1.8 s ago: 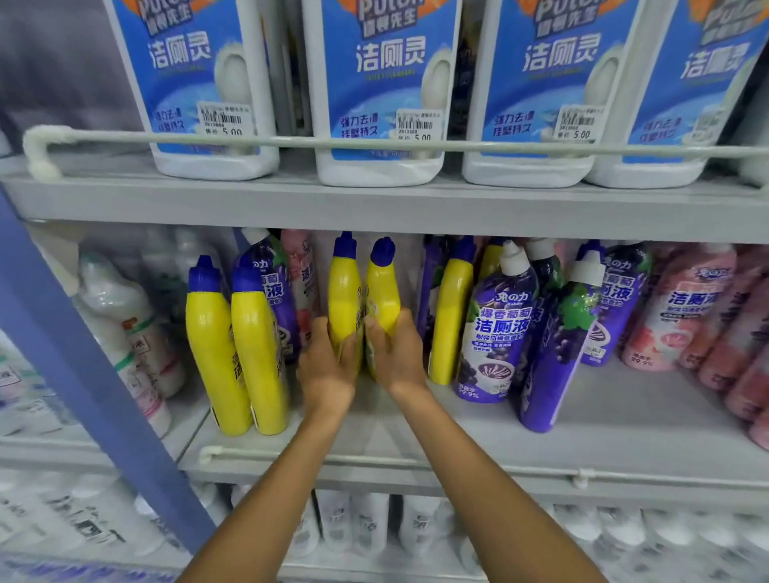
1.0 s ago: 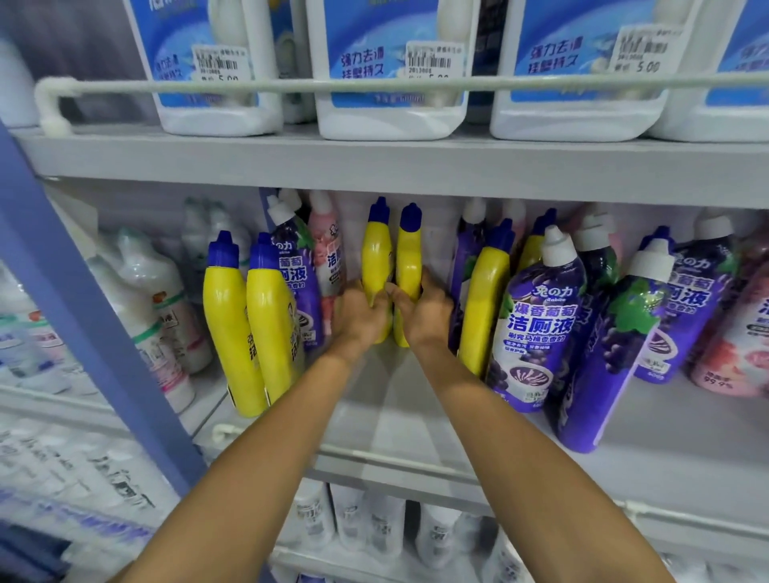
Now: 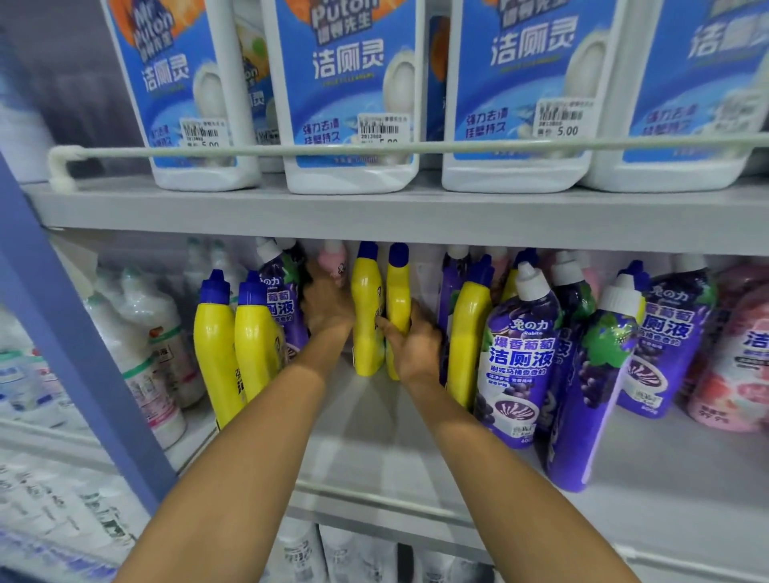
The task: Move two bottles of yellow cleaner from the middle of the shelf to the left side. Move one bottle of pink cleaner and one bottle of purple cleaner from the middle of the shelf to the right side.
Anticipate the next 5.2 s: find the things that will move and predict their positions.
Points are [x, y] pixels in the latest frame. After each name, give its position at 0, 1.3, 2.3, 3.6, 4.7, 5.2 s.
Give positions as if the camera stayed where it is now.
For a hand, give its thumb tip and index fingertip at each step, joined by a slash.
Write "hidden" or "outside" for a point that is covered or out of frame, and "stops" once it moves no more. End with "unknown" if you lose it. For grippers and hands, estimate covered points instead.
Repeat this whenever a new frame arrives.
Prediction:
yellow cleaner bottle with blue cap: [398, 307] [380, 300] stops
pink cleaner bottle: [334, 282] [356, 344] [374, 357] [375, 355] [371, 358] [391, 365]
purple cleaner bottle: [591, 387] [592, 382] [693, 376] [733, 337] stops
yellow cleaner bottle with blue cap: [637, 286] [637, 286] [637, 286] [681, 430] [717, 425] [717, 425]
purple cleaner bottle: [518, 361] [518, 361] [518, 361] [518, 361] [514, 366] [539, 385]
left hand: [341, 283]/[315, 273] [381, 369]/[355, 349] [395, 397]/[365, 370] [398, 397]/[366, 372] [398, 398]/[366, 372] [417, 408]/[387, 371]
right hand: [376, 312]/[398, 309] [550, 351]/[636, 315] [663, 346]/[703, 335] [682, 396]/[708, 401] [503, 321]/[551, 275] [513, 380]/[551, 372]

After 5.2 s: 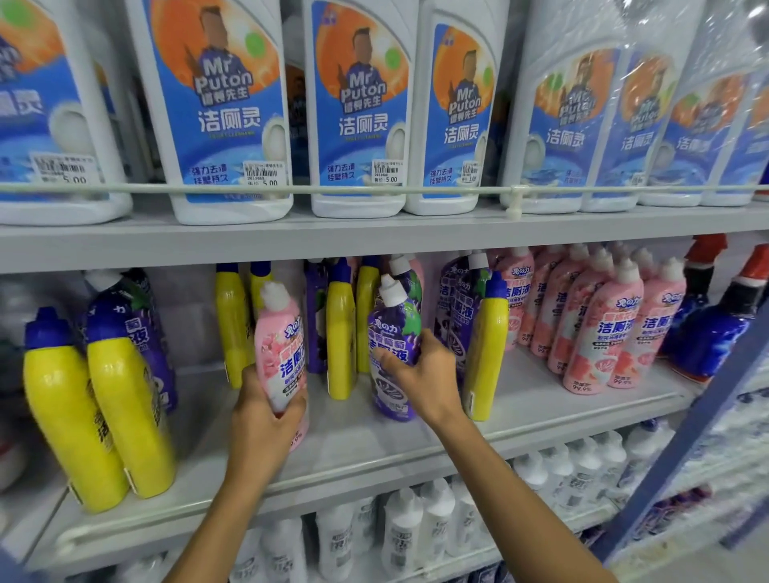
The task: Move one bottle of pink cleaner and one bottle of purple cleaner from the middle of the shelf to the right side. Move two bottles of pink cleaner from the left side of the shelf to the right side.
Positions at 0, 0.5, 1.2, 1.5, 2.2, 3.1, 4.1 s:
pink cleaner bottle: [281, 363] [296, 360] [296, 359] [296, 358] [296, 358] [297, 359] [375, 358]
purple cleaner bottle: [394, 351] [443, 336] [453, 317] stops
purple cleaner bottle: [406, 286] [406, 286] [394, 323] [385, 326] [369, 334] stops
pink cleaner bottle: hidden hidden [414, 269] [414, 269] [405, 311] [397, 319] [477, 346]
left hand: [305, 396]/[270, 373] [319, 393]/[286, 371] [319, 393]/[284, 370] [318, 393]/[285, 373] [317, 391]/[287, 373] [318, 393]/[286, 372] [397, 401]/[381, 370]
right hand: [377, 351]/[401, 339] [423, 329]/[448, 327] [383, 293]/[417, 270] [372, 302]/[401, 284] [394, 247]/[407, 266] [392, 327]/[409, 333] [447, 357]/[461, 336]

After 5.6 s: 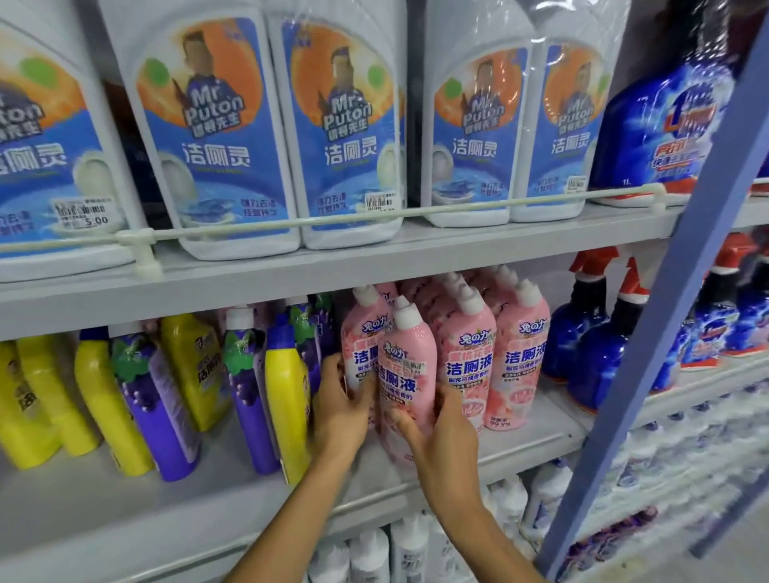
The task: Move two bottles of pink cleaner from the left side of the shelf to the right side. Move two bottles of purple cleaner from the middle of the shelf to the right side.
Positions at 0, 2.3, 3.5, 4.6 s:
pink cleaner bottle: [364, 349] [373, 317] [376, 320] hidden
pink cleaner bottle: [407, 379] [397, 345] [394, 358] [394, 358]
left hand: [371, 372]/[359, 362] [373, 335]/[397, 348] [344, 351]/[352, 347] [175, 409]/[158, 393]
right hand: [393, 413]/[423, 389] [395, 388]/[423, 342] [419, 385]/[419, 361] [245, 390]/[263, 378]

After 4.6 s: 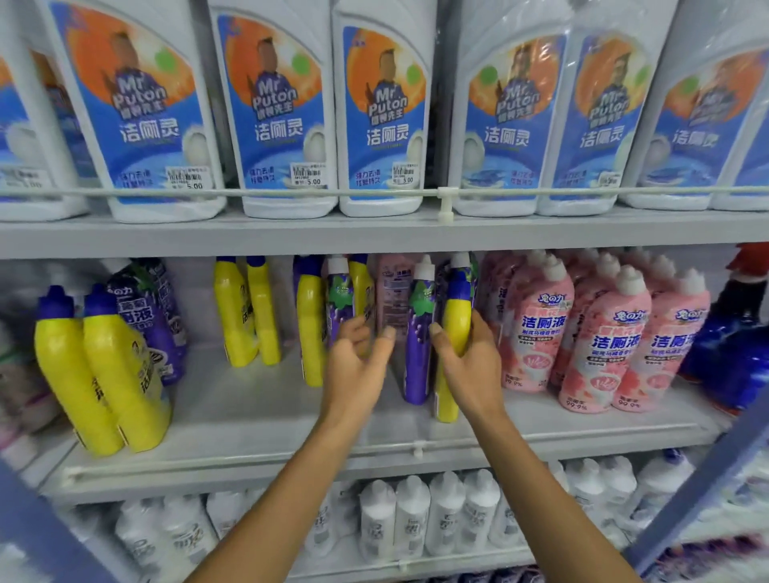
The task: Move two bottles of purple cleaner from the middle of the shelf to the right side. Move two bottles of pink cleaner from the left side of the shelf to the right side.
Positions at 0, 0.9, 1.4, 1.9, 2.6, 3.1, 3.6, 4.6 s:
yellow cleaner bottle with blue cap: [453, 346] [369, 363] [186, 348] [179, 342] stops
purple cleaner bottle: [419, 334] [419, 334] [419, 334] [341, 323] [436, 342] [444, 338] stops
purple cleaner bottle: [340, 307] [289, 365] [105, 394] [246, 358] [367, 341] [404, 331] stops
yellow cleaner bottle with blue cap: [311, 325] [311, 325] [311, 325] [311, 325] [311, 325] [311, 325] [313, 321] [237, 320]
left hand: [388, 330]/[368, 319] [299, 360]/[288, 334] [111, 387]/[93, 356] [255, 349]/[243, 327] [382, 331]/[366, 314] [410, 312]/[406, 309] [331, 320]/[311, 312] [291, 313]/[245, 281]
right hand: [433, 327]/[445, 321] [356, 370]/[367, 361] [152, 353]/[182, 338] [321, 317]/[359, 294] [419, 349]/[440, 330] [427, 343]/[453, 315] stops

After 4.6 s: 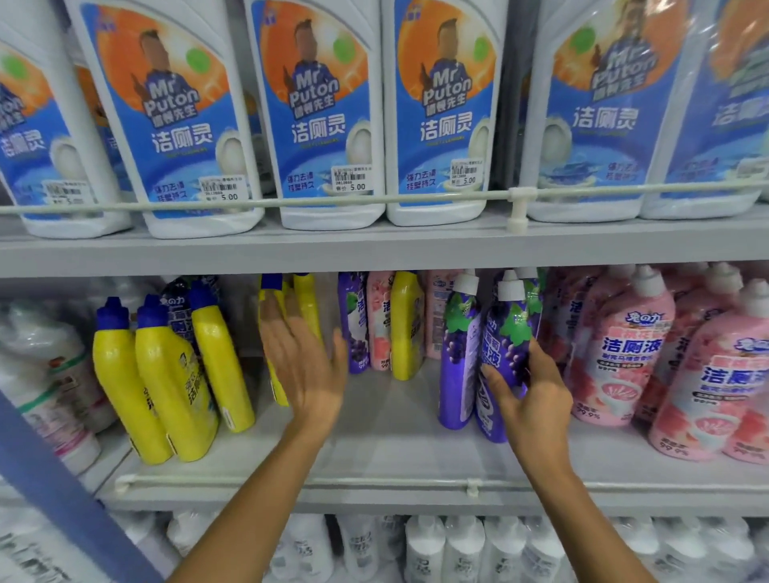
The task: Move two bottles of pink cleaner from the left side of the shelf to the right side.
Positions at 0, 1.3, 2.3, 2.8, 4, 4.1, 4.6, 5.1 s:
purple cleaner bottle: [505, 357] [504, 356] [504, 355] [504, 356] [376, 331] stops
purple cleaner bottle: [459, 352] [459, 352] [459, 352] [459, 352] [344, 334] stops
yellow cleaner bottle with blue cap: [275, 340] [263, 325] stops
yellow cleaner bottle with blue cap: [406, 325] [313, 359] [306, 365] stops
pink cleaner bottle: [380, 319] [380, 319] [380, 319] [394, 324] [311, 371] stops
left hand: [335, 328]/[289, 294] [316, 341]/[292, 336] [390, 315]/[370, 270] [416, 287]/[384, 259] [328, 353]/[303, 338] [328, 353]/[304, 339] [329, 357]/[306, 341] [334, 373]/[314, 351]
right hand: [486, 369]/[516, 341] [489, 370]/[519, 340] [488, 370]/[517, 340] [488, 369]/[522, 338] [360, 334]/[376, 322] [363, 327]/[375, 320] [432, 293]/[463, 290] [422, 315]/[452, 313]

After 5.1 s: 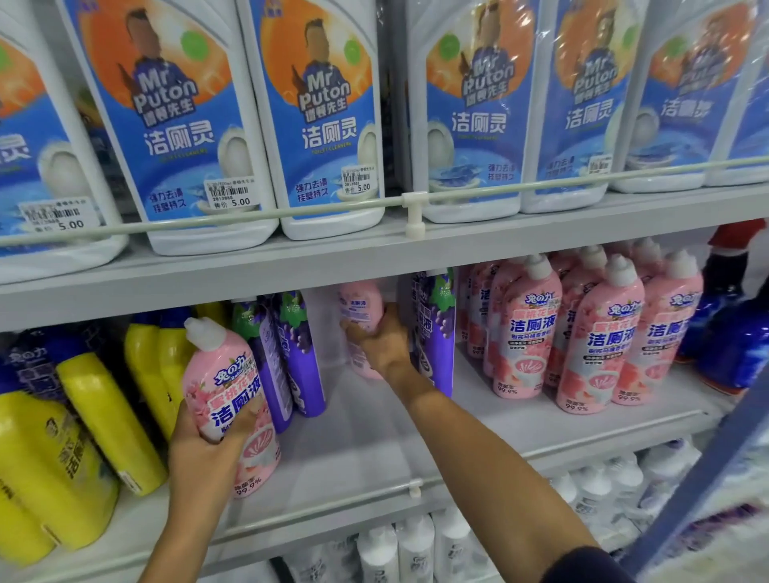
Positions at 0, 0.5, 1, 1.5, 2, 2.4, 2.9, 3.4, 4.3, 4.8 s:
pink cleaner bottle: [231, 406] [343, 397] [482, 372] [511, 356] [495, 358] [489, 359] [508, 347] [537, 316] [524, 314] [527, 307]
pink cleaner bottle: [364, 327] [448, 369] [584, 365] [619, 361] [624, 363] [610, 360] [602, 369] [619, 369] [615, 359] [686, 347]
left hand: [254, 404]/[227, 383] [368, 410]/[347, 386] [502, 391]/[483, 357] [536, 372]/[500, 338] [515, 376]/[496, 349] [499, 375]/[483, 350] [515, 356]/[508, 332] [536, 331]/[512, 312] [520, 350]/[511, 338] [519, 346]/[535, 336]
right hand: [345, 323]/[374, 317] [417, 368]/[447, 357] [538, 367]/[566, 355] [565, 374]/[580, 353] [572, 374]/[592, 360] [552, 387]/[580, 345] [535, 394]/[586, 348] [538, 381]/[601, 365] [576, 381]/[596, 346] [597, 382]/[593, 354]

